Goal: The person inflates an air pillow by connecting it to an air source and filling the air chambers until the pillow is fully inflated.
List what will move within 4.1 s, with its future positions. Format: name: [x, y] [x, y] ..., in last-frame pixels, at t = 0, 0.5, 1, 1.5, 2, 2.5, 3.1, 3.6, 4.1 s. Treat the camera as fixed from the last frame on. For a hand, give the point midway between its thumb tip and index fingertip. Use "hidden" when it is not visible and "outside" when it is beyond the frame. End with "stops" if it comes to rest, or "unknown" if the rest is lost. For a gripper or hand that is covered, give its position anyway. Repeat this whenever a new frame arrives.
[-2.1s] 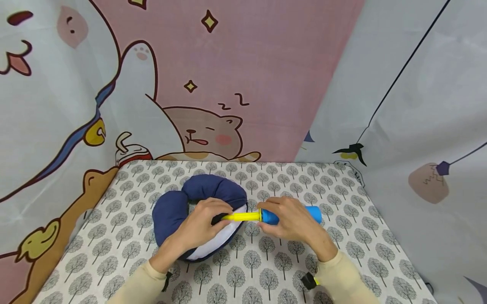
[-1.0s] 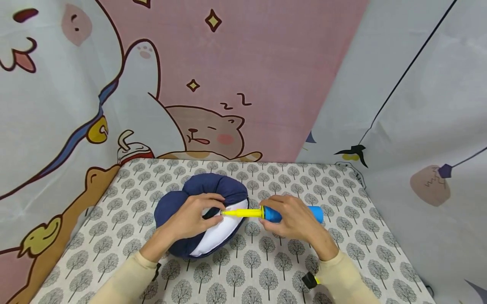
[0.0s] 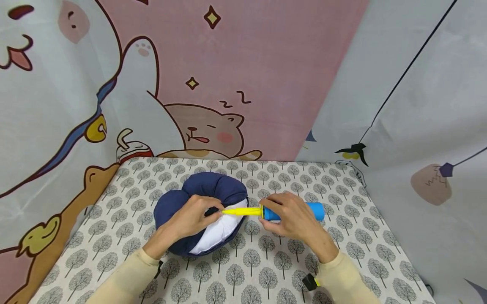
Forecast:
blue and yellow hand pump: [278, 212] [277, 213] [276, 213] [278, 216] [298, 209] [315, 202] [328, 197] [328, 200] [328, 201]
right hand: [266, 213] [265, 217] [266, 215] [269, 217] [287, 208] [303, 197] [320, 191] stops

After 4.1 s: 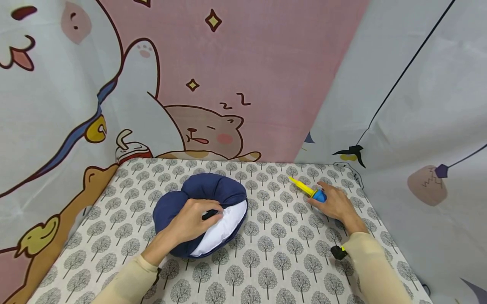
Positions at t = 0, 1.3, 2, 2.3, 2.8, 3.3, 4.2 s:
right hand: [318, 191] [261, 200] [238, 209] [237, 209] [234, 210] [234, 211] [236, 216]

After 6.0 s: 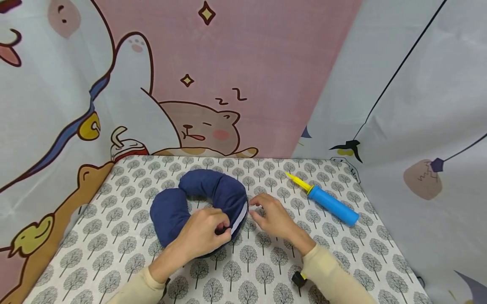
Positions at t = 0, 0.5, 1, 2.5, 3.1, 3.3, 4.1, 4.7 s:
left hand: [232, 231] [236, 237] [236, 224] [249, 188] [250, 193] [247, 194] [243, 185] [248, 189]
right hand: [254, 209] [254, 203] [253, 201] [253, 196] [253, 194] [252, 194] [250, 204] [250, 203]

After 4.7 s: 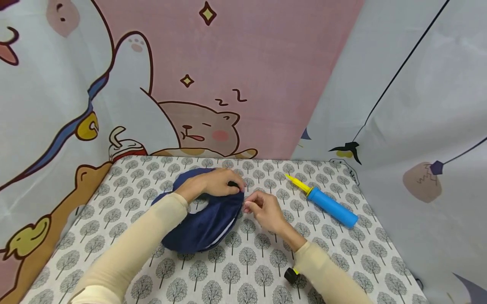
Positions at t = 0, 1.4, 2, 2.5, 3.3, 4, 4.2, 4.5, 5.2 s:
navy U-shaped neck pillow: [199, 209] [196, 204] [201, 203] [202, 201] [201, 193] [203, 193] [204, 194] [205, 194] [208, 195]
left hand: [247, 191] [242, 183] [248, 200] [247, 198] [245, 180] [222, 168] [205, 163] [193, 163] [190, 167]
right hand: [250, 205] [244, 212] [251, 205] [249, 206] [236, 218] [244, 216] [245, 214] [243, 211] [246, 205]

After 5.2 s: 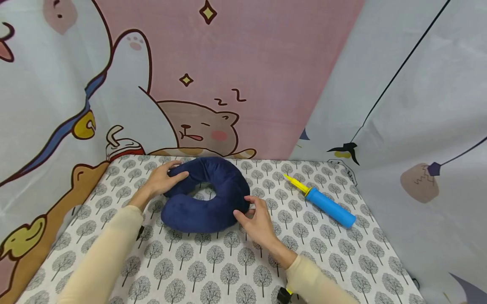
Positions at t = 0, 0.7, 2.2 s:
navy U-shaped neck pillow: [207, 195] [214, 193] [219, 197]
left hand: [189, 167] [186, 179] [190, 204]
right hand: [245, 205] [258, 185] [256, 175]

